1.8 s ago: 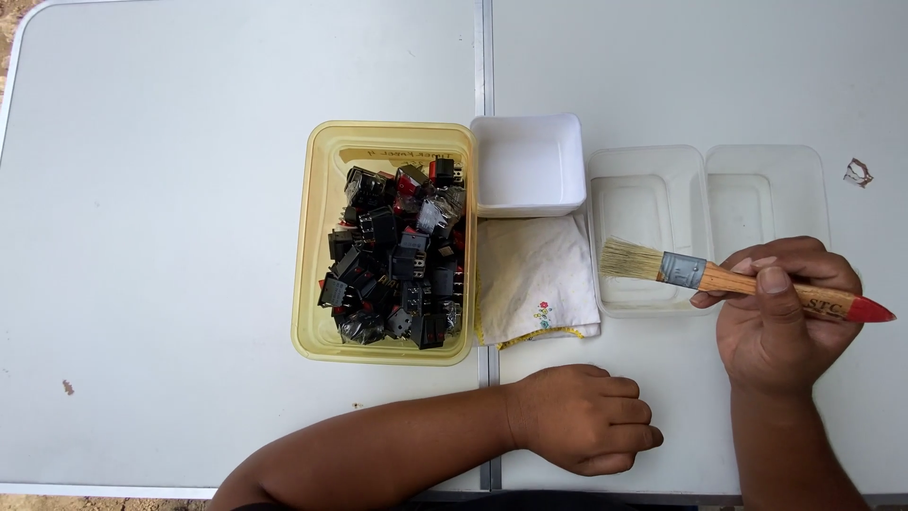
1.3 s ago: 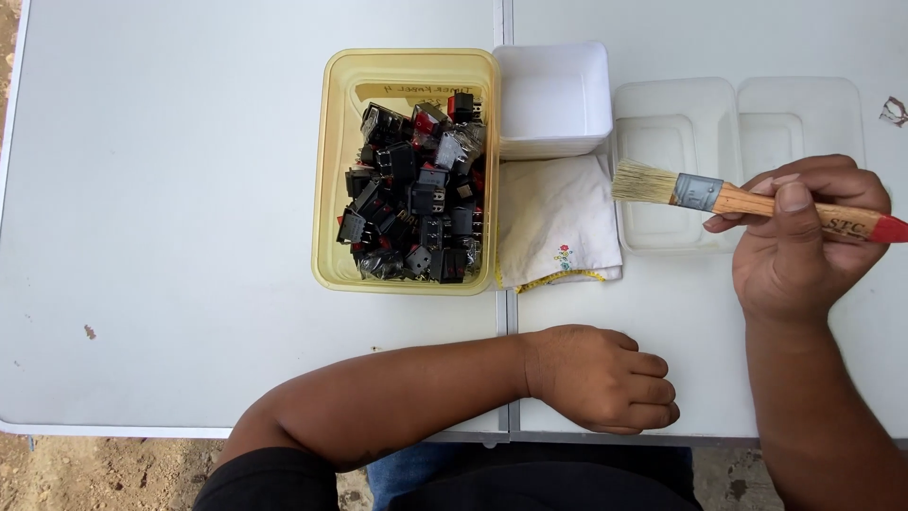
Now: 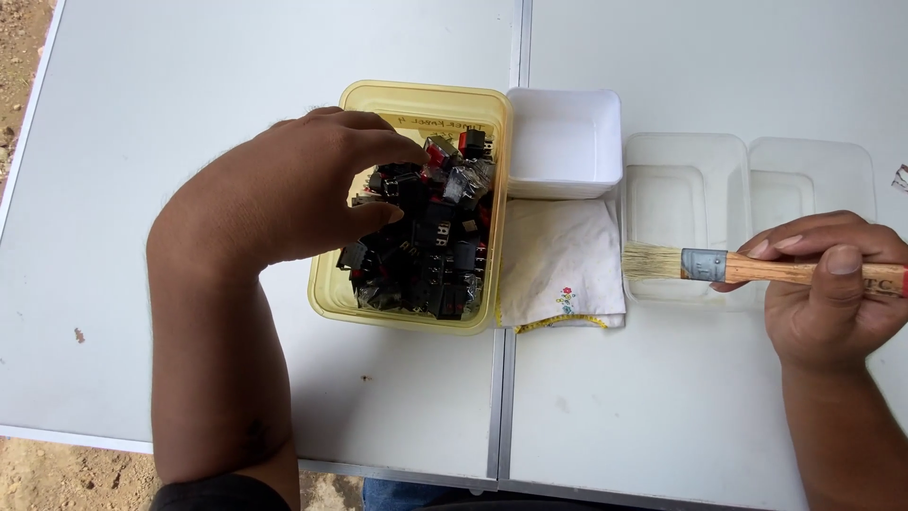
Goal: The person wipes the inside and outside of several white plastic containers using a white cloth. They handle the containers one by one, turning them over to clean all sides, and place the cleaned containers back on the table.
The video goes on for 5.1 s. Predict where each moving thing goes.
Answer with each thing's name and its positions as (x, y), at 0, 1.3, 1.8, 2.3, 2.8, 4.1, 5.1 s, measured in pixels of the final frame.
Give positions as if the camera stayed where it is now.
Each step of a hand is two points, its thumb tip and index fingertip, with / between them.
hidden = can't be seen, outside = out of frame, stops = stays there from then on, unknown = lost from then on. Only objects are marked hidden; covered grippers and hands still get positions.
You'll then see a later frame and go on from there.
wooden paintbrush with red tip: (766, 270) (569, 378) (593, 424) (629, 386) stops
white cloth with yellow trim: (560, 264) (560, 264) (560, 264) (560, 264) (564, 275) (579, 386) (650, 272)
small white plastic container: (562, 139) (562, 139) (562, 139) (578, 144) (588, 133) hidden hidden
left hand: (375, 210)/(420, 161) (501, 196)/(493, 205) (557, 217)/(536, 180) (524, 182)/(534, 185) (551, 173)/(539, 172) unknown
right hand: (844, 244)/(795, 256) (586, 417)/(536, 376) (559, 436)/(541, 420) (617, 341)/(576, 334) (558, 374)/(575, 359) (665, 343)/(654, 339) (700, 351)/(753, 270)

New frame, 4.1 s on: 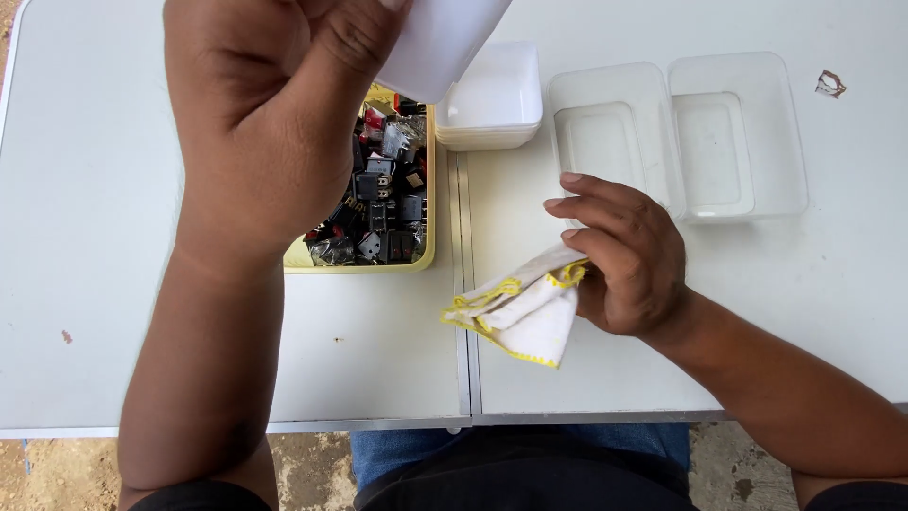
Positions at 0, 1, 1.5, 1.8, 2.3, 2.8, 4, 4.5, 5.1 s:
white cloth with yellow trim: (522, 302) (569, 182) (630, 192) (826, 54) (788, 107) (622, 83) (795, 90) (596, 158) (602, 205)
small white plastic container: hidden hidden (530, 143) (567, 171) (589, 199) (552, 171) (550, 197) (567, 206) (565, 219)
right hand: (584, 241)/(573, 239) (610, 240)/(642, 154) (639, 179)/(655, 142) (805, 84)/(815, 78) (843, 99)/(805, 82) (585, 231)/(625, 136) (812, 95)/(857, 82) (601, 219)/(564, 216) (622, 263)/(582, 245)

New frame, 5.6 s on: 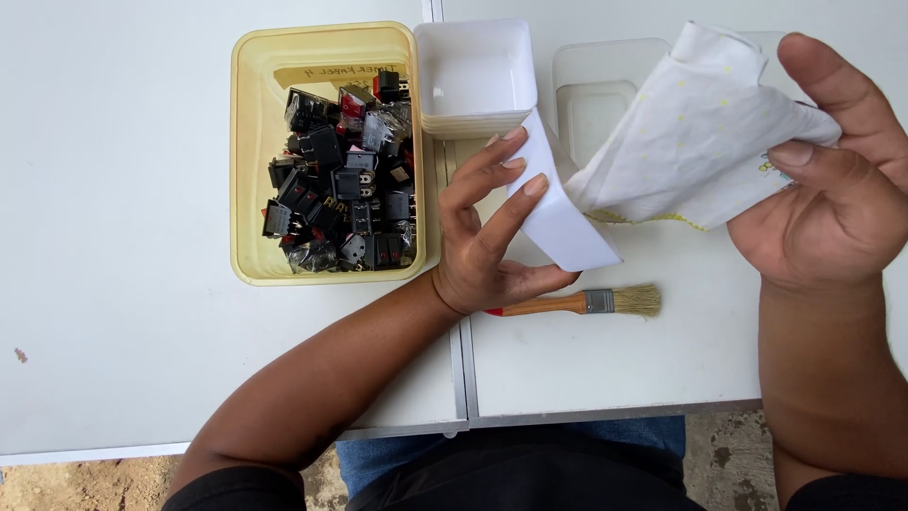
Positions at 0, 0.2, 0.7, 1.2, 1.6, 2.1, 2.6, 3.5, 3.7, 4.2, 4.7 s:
white cloth with yellow trim: (698, 139) (786, 92) (609, 202) (627, 195) (627, 212) (773, 94) (615, 123) (652, 144) (672, 130) (648, 150) (729, 98)
small white plastic container: (559, 199) (580, 206) (606, 291) (606, 288) (607, 289) (675, 158) (565, 169) (566, 170) (594, 174) (588, 217) (548, 194)
left hand: (585, 242)/(541, 187) (591, 271)/(535, 185) (596, 305)/(588, 234) (594, 308)/(583, 251) (581, 308)/(585, 270) (597, 313)/(556, 195) (509, 178)/(496, 191) (511, 174)/(500, 190) (533, 195)/(513, 191) (573, 262)/(549, 168) (573, 253)/(503, 210)
right hand: (778, 170)/(762, 71) (835, 141)/(885, 58) (621, 237)/(622, 201) (655, 193)/(643, 189) (626, 191)/(644, 181) (760, 102)/(775, 92) (673, 141)/(657, 123) (632, 177)/(644, 135) (669, 154)/(667, 119) (643, 161)/(641, 129) (708, 138)/(728, 94)

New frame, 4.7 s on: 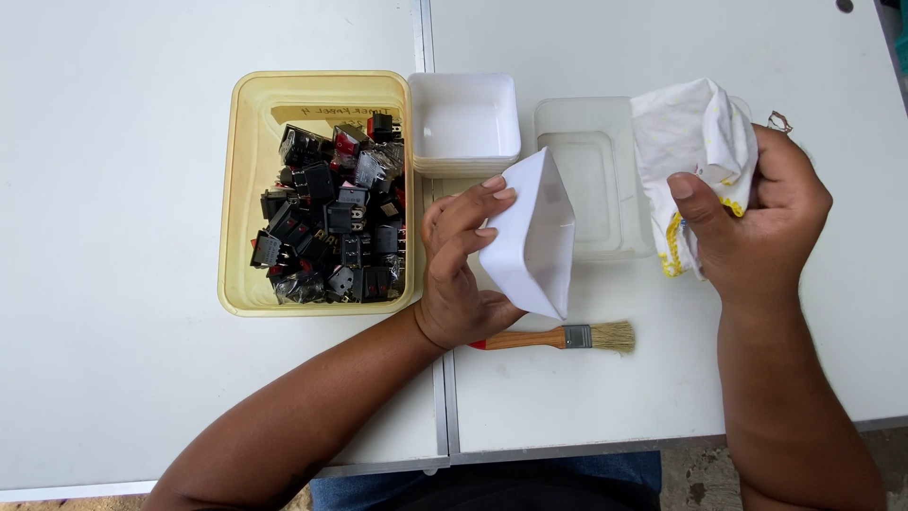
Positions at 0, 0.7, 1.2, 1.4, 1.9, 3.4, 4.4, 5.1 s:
white cloth with yellow trim: (692, 156) (634, 219) (592, 281) (602, 258) (577, 271) (572, 249) (568, 263) (568, 268)
small white plastic container: (532, 236) (535, 228) (537, 224) (537, 219) (529, 214) (534, 211) (530, 207) (536, 211)
clear rectangular plastic container: (593, 176) (593, 176) (590, 208) stops
left hand: (555, 292)/(490, 249) (543, 269)/(528, 235) (548, 256)/(540, 225) (554, 248)/(539, 222) (548, 242)/(531, 210) (532, 267)/(507, 226) (538, 247)/(522, 200) (546, 253)/(524, 197)
right hand: (675, 191)/(692, 152) (580, 246)/(548, 247) (584, 283)/(549, 262) (599, 256)/(570, 229) (570, 270)/(537, 245) (577, 277)/(531, 281) (580, 249)/(523, 237) (560, 271)/(520, 234)

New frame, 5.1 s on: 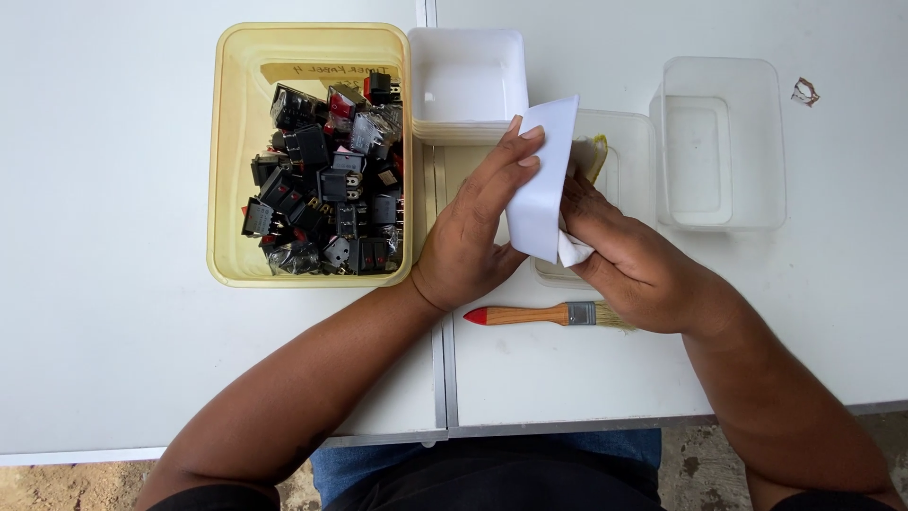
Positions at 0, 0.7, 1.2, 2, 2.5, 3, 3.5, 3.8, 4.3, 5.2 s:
white cloth with yellow trim: (575, 241) (569, 240) (572, 259) (571, 246) (572, 266) (588, 250) (561, 263) (568, 285) (617, 284) (770, 198)
small white plastic container: (543, 179) (532, 174) (535, 181) (532, 181) (538, 183) (548, 191) (541, 191) (537, 196) (548, 206) (562, 204)
left hand: (552, 225)/(531, 163) (541, 219)/(516, 160) (534, 226)/(515, 174) (522, 216)/(519, 174) (534, 227)/(517, 187) (539, 230)/(529, 190) (540, 240)/(521, 185) (544, 237)/(524, 180) (549, 255)/(526, 183) (562, 258)/(528, 175)
right hand: (566, 244)/(525, 205) (590, 232)/(532, 206) (580, 259)/(531, 225) (582, 245)/(531, 232) (623, 269)/(551, 236) (610, 247)/(554, 197) (571, 253)/(527, 221) (583, 241)/(538, 214) (626, 270)/(570, 242) (794, 317)/(824, 236)

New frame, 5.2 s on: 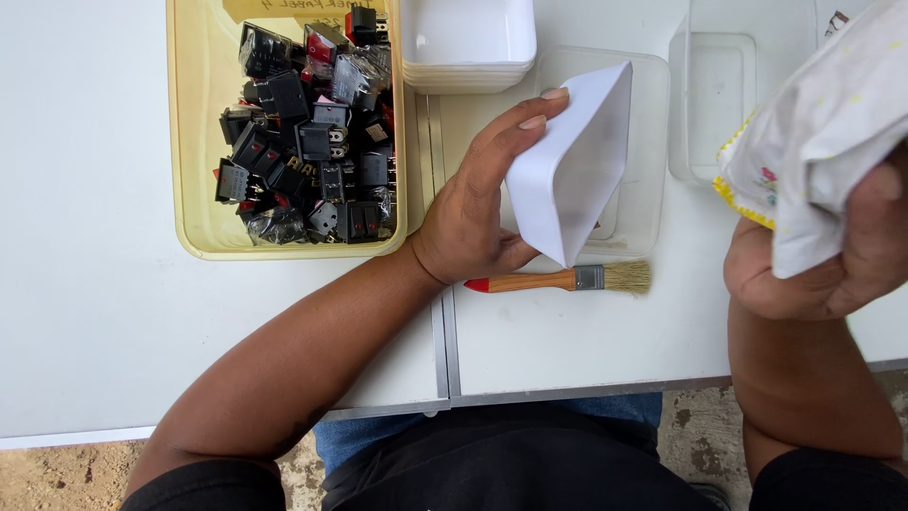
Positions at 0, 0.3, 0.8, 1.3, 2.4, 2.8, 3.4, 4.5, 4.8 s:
white cloth with yellow trim: (816, 149) (596, 142) (624, 127) (628, 111) (602, 199) (593, 230) (613, 145) (601, 260) (670, 240)
small white plastic container: (570, 162) (552, 204) (577, 206) (578, 193) (555, 156) (564, 152) (565, 147) (556, 138) (565, 148)
left hand: (568, 222)/(533, 128) (569, 258)/(541, 142) (580, 281)/(570, 170) (584, 270)/(567, 170) (549, 193)/(529, 139) (555, 198)/(538, 142) (573, 204)/(541, 129) (559, 185)/(533, 117) (568, 203)/(538, 130)
right hand: (831, 284)/(881, 192) (680, 222)/(596, 161) (628, 136)/(622, 107) (677, 124)/(664, 80) (590, 149)/(577, 151) (569, 220)/(551, 237) (593, 115)/(575, 96) (570, 206)/(559, 228) (654, 198)/(603, 192)

